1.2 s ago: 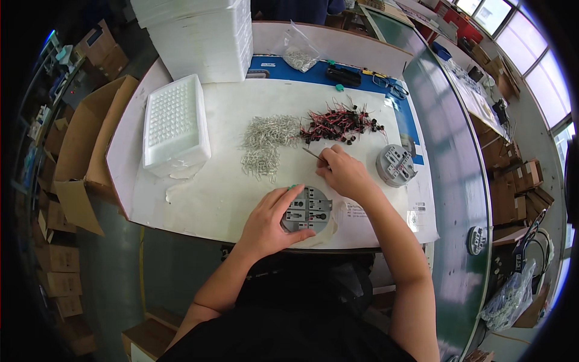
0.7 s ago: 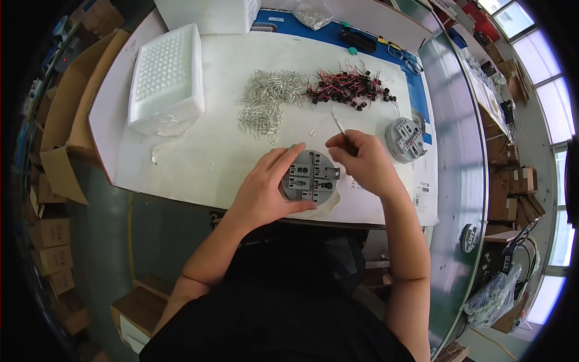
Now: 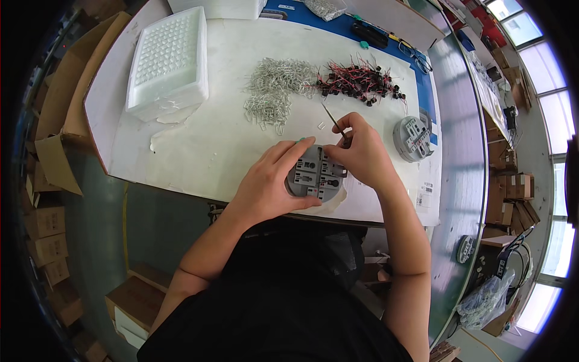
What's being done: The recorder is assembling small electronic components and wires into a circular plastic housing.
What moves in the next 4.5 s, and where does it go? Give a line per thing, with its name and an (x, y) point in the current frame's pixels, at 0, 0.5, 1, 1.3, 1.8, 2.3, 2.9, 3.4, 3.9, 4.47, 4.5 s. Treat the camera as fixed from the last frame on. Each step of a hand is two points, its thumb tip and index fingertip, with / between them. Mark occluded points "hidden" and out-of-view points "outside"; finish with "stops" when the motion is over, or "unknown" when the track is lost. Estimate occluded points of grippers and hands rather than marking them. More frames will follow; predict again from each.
thin metal screwdriver: (342, 133) (341, 133) (343, 140) (344, 138) (348, 139) (352, 141) (359, 142) (360, 141) (359, 143) (360, 136) (359, 134)
small clear LED with wire leads: hidden hidden hidden hidden hidden hidden hidden (274, 121) (305, 148) hidden hidden
right hand: (328, 150)/(338, 132) (326, 147)/(336, 136) (328, 153)/(331, 154) (326, 152)/(331, 154) (327, 153)/(332, 154) (331, 148)/(333, 151) (343, 136)/(338, 145) (344, 136)/(339, 143) (343, 136)/(338, 144) (360, 122)/(343, 134) (362, 120)/(344, 132)

